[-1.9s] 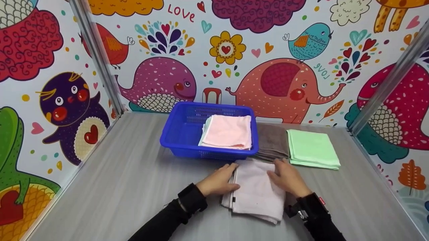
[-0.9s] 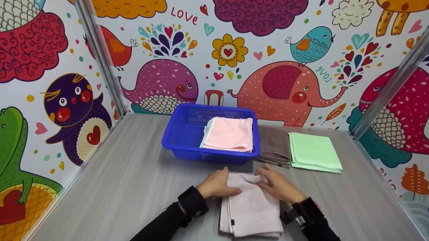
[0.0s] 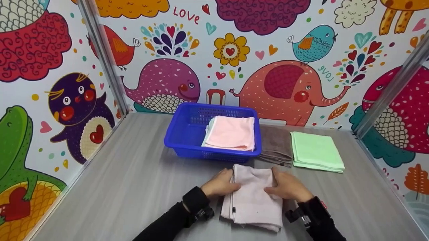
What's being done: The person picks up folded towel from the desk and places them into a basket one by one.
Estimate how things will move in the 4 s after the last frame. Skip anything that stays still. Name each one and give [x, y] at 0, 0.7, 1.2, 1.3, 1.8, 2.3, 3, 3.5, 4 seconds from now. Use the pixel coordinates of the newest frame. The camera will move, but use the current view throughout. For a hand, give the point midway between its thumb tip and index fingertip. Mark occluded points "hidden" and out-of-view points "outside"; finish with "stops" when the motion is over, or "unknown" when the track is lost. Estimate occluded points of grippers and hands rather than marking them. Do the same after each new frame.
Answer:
pale lilac folded towel: [254, 197] [251, 185] [235, 151] [229, 142] [209, 128] [193, 126] [195, 132] stops
left hand: [239, 184] [234, 168] [215, 142] [210, 138] [194, 129] [181, 129] [187, 140] [185, 143] [189, 141]
right hand: [268, 184] [268, 173] [255, 138] [250, 130] [227, 119] [206, 125] [205, 139] [203, 143] [208, 132]

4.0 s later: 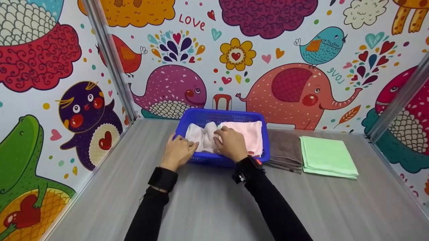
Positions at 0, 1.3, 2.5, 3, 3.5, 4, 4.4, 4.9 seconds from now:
brown folded towel: [285, 150] [284, 150] [265, 203] [253, 204] [254, 204] [255, 205] [256, 205] [258, 191]
left hand: [196, 147] [197, 146] [197, 147] [214, 151] [234, 187] [238, 190] [241, 190] [238, 179]
right hand: [215, 138] [274, 164] [257, 214] [254, 196] [270, 193] [267, 193] [268, 191] [274, 177]

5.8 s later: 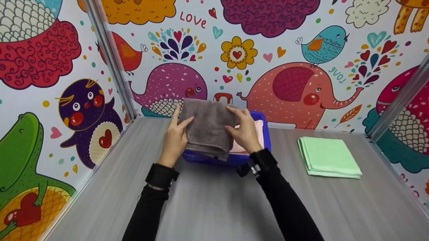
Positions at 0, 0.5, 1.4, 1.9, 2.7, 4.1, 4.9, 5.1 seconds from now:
light green folded towel: [329, 157] [329, 157] [329, 157] [329, 157] [304, 155] [272, 203] [251, 202] [252, 202]
left hand: [188, 125] [190, 136] [197, 141] [198, 142] [198, 142] [198, 142] [221, 175] [237, 187]
right hand: [226, 120] [217, 134] [232, 132] [318, 156] [312, 169] [285, 217] [270, 198] [273, 195]

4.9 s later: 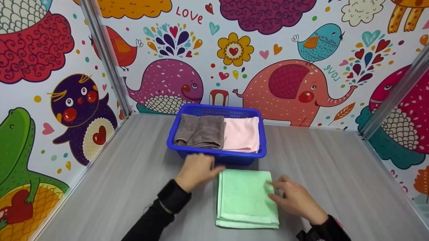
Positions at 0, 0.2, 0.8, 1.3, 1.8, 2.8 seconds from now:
light green folded towel: [247, 198] [248, 198] [251, 200] [251, 193] [246, 171] [201, 122]
left hand: [217, 172] [232, 184] [241, 200] [240, 196] [233, 174] [187, 127]
right hand: [265, 194] [268, 191] [261, 199] [261, 193] [258, 170] [213, 126]

